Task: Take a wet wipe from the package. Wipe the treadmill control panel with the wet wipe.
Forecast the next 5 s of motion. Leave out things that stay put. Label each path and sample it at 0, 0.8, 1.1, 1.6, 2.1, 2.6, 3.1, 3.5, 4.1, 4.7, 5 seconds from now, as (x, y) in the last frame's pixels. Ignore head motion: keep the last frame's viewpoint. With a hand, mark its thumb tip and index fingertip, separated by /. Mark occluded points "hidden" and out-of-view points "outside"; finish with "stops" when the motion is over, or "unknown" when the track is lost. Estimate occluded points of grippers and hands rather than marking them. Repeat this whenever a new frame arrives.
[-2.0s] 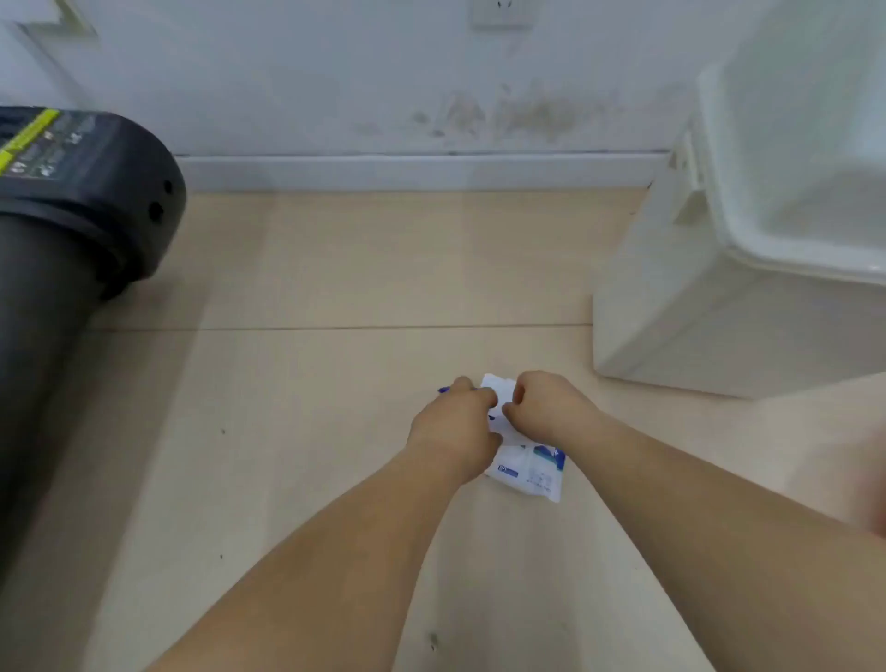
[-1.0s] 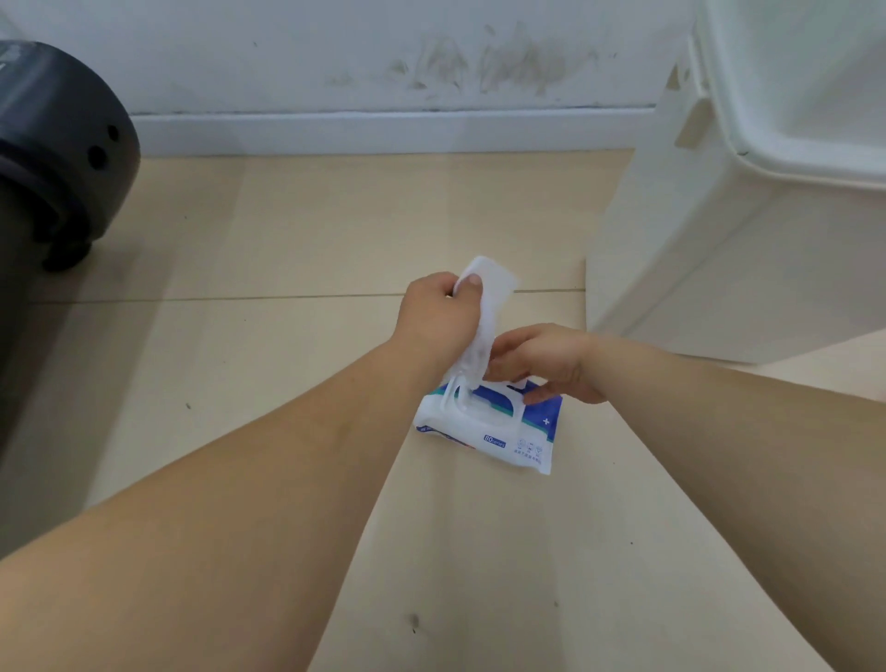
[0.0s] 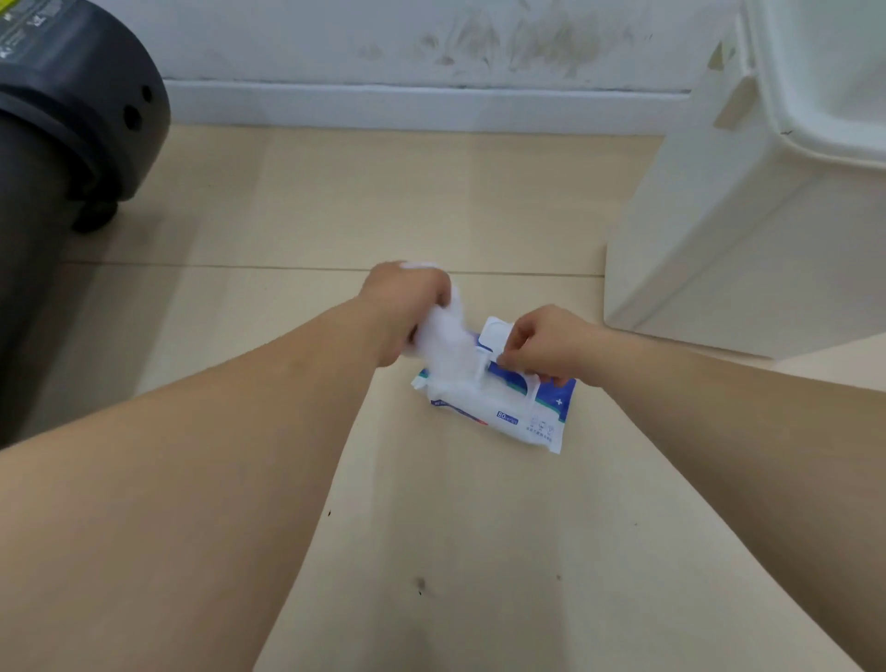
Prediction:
white wet wipe: (443, 330) hidden hidden (422, 410) (426, 410) (425, 409) (453, 332) (446, 246) hidden hidden hidden
white wet wipe: hidden hidden hidden (492, 375) (493, 360) (499, 332) (488, 272) (456, 127) hidden hidden hidden
left hand: (437, 300)/(444, 290) (454, 365)/(444, 370) (453, 363)/(441, 363) (446, 359)/(439, 368) (445, 367)/(444, 371) (443, 367)/(439, 366) (441, 244)/(451, 278) (387, 83)/(465, 159) unknown
right hand: (506, 359)/(517, 363) (496, 371)/(495, 373) (488, 364)/(497, 356) (508, 367)/(513, 377) (487, 380)/(507, 363) (507, 310)/(498, 319) (495, 250)/(477, 259) (482, 90)/(454, 113) unknown

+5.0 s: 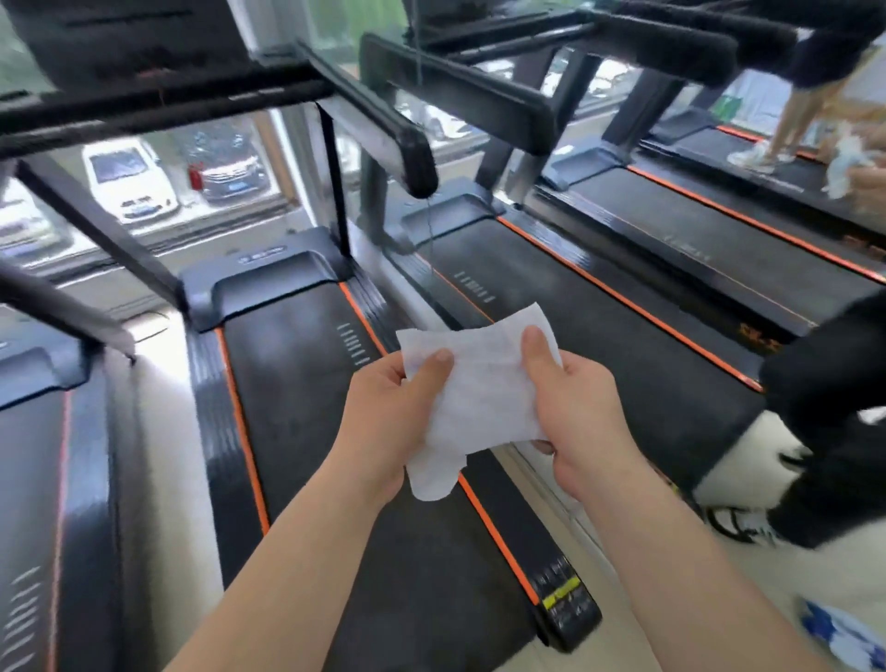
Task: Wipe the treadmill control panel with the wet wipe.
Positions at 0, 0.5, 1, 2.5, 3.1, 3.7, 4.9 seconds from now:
white wet wipe: (465, 407) (274, 275) (95, 38) outside outside outside outside
white wet wipe: (493, 380) (297, 254) (98, 21) outside outside outside outside
left hand: (444, 357)/(455, 370) (228, 211)/(245, 219) outside/(110, 4) outside outside outside outside
right hand: (536, 328)/(526, 386) (317, 210)/(311, 243) (184, 56)/(193, 77) outside outside outside outside

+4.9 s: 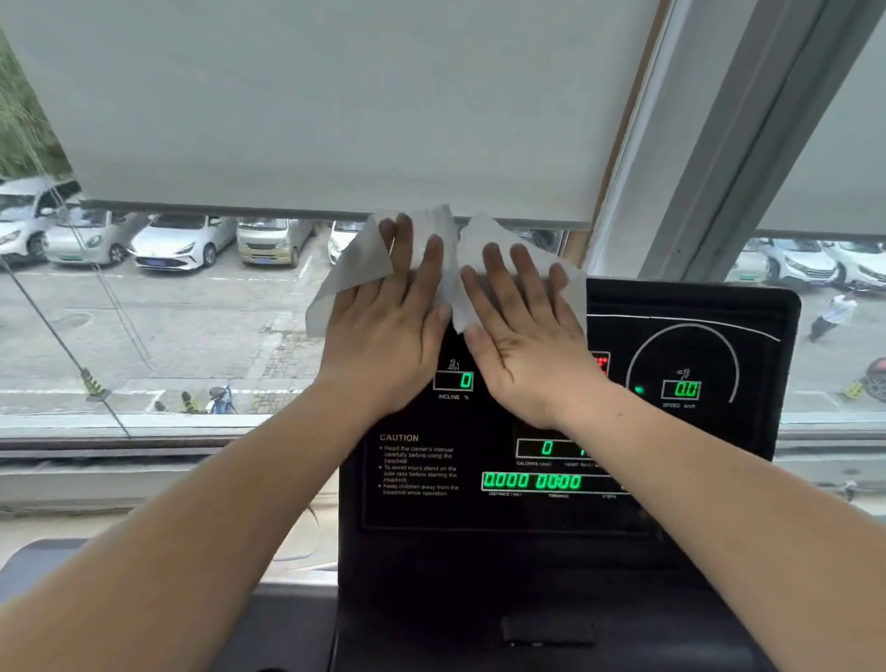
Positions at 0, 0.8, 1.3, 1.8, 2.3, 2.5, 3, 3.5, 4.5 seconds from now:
white wet wipe: (388, 266) (392, 275) (421, 282) (458, 286) (652, 296) (659, 301) (668, 462) (679, 463) (624, 517)
white wet wipe: (518, 274) (514, 280) (554, 286) (728, 296) (770, 301) (761, 306) (773, 456) (749, 461) (713, 565)
left hand: (438, 310)/(423, 247) (443, 297)/(435, 260) (463, 289)/(440, 281) (517, 286)/(491, 281) (694, 310)/(667, 297) (702, 324)/(674, 289) (702, 507)/(707, 457) (718, 512)/(729, 453) (649, 556)/(664, 500)
right hand: (471, 327)/(473, 266) (468, 322)/(472, 261) (508, 303)/(520, 279) (688, 300)/(690, 289) (743, 311)/(735, 294) (747, 323)/(769, 277) (757, 442)/(743, 409) (745, 469)/(723, 441) (679, 605)/(684, 545)

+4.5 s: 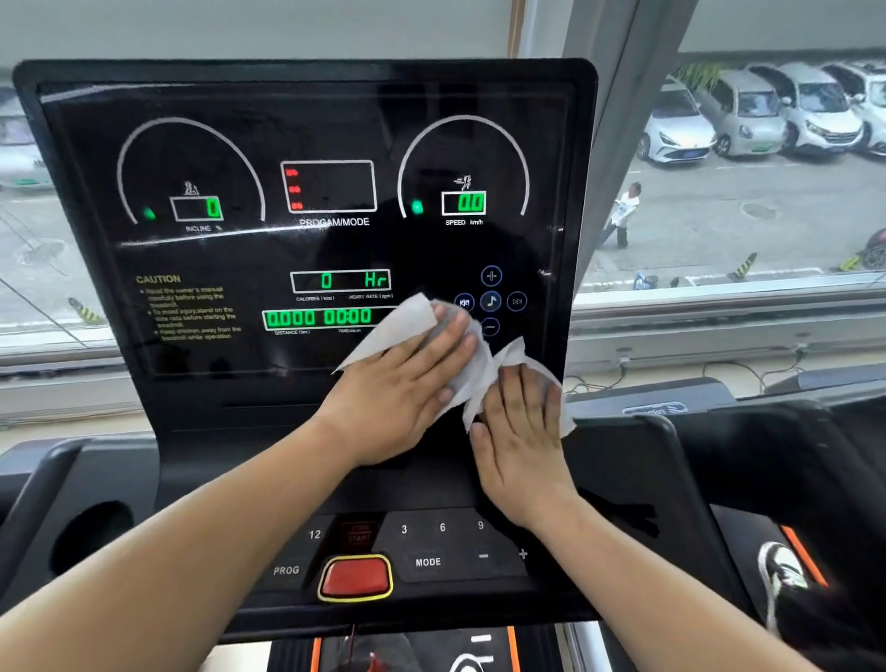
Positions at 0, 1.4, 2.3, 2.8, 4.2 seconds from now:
white wet wipe: (418, 346) (118, 287) (187, 480) (185, 499) (438, 475)
white wet wipe: (519, 388) (199, 279) (275, 499) (301, 514) (554, 476)
left hand: (443, 381)/(459, 326) (156, 320)/(119, 258) (209, 527)/(230, 461) (214, 534)/(235, 471) (499, 508)/(494, 450)
right hand: (480, 424)/(496, 373) (170, 332)/(157, 262) (230, 523)/(241, 491) (267, 530)/(277, 487) (520, 500)/(515, 446)

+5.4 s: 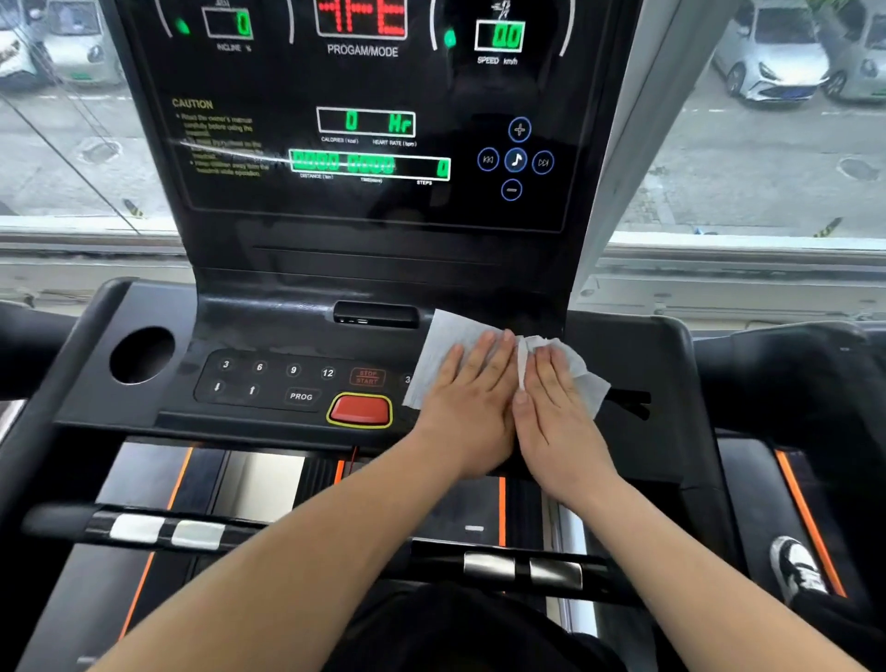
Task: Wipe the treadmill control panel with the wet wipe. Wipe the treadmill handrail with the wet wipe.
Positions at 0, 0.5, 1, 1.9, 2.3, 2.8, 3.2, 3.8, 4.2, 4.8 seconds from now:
white wet wipe: (460, 363) (440, 408) (368, 374) (170, 391) (236, 397) (277, 403) (324, 368) (571, 405) (596, 382) (614, 323)
white wet wipe: (561, 376) (553, 425) (469, 366) (246, 406) (323, 450) (475, 409) (520, 369) (698, 433) (702, 390) (699, 349)
left hand: (514, 393)/(514, 340) (497, 442)/(501, 391) (413, 378)/(425, 342) (213, 425)/(226, 372) (273, 443)/(284, 386) (325, 434)/(311, 382) (375, 372)/(365, 329) (625, 452)/(632, 395) (649, 426)/(661, 372) (648, 340)/(629, 316)
right hand: (520, 393)/(532, 354) (520, 455)/(516, 406) (421, 378)/(428, 348) (200, 440)/(226, 389) (300, 502)/(303, 447) (449, 447)/(463, 397) (498, 387)/(508, 345) (656, 448)/(666, 407) (668, 382)/(688, 359) (698, 341)/(680, 351)

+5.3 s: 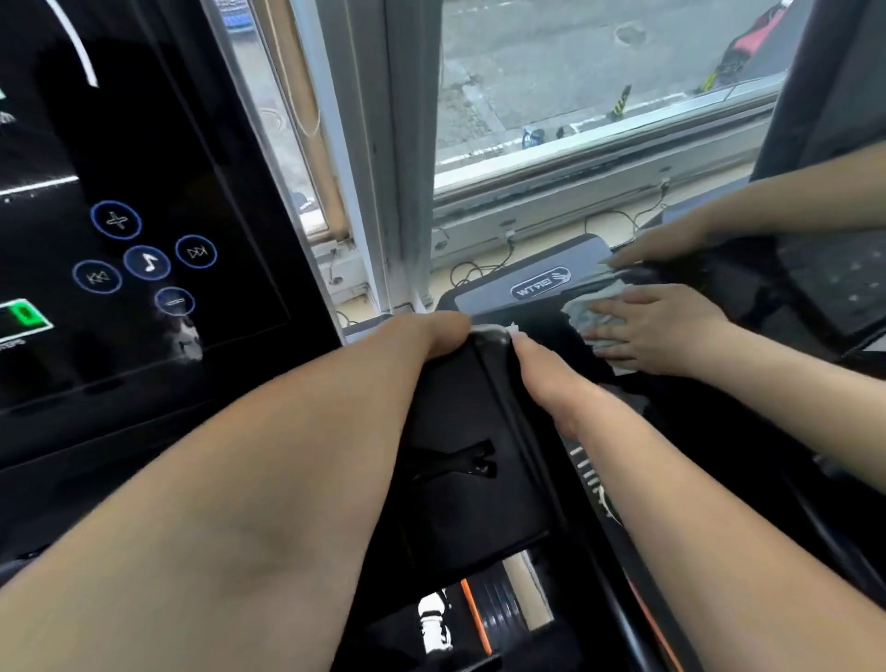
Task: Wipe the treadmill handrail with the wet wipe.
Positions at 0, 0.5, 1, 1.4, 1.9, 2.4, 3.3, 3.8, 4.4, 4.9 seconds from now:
white wet wipe: (478, 328) (451, 331) (452, 428) (462, 518) (444, 483) (441, 451) (500, 502) (579, 541) (635, 661) outside
white wet wipe: (522, 350) (517, 347) (548, 428) (574, 502) (551, 482) (556, 470) (619, 566) outside outside outside
left hand: (455, 327)/(444, 336) (456, 331)/(446, 330) (500, 450)/(488, 384) (528, 562)/(506, 469) (491, 522)/(459, 468) (501, 483)/(478, 409) (543, 543)/(549, 469) (662, 616)/(622, 573) outside outside/(688, 662)

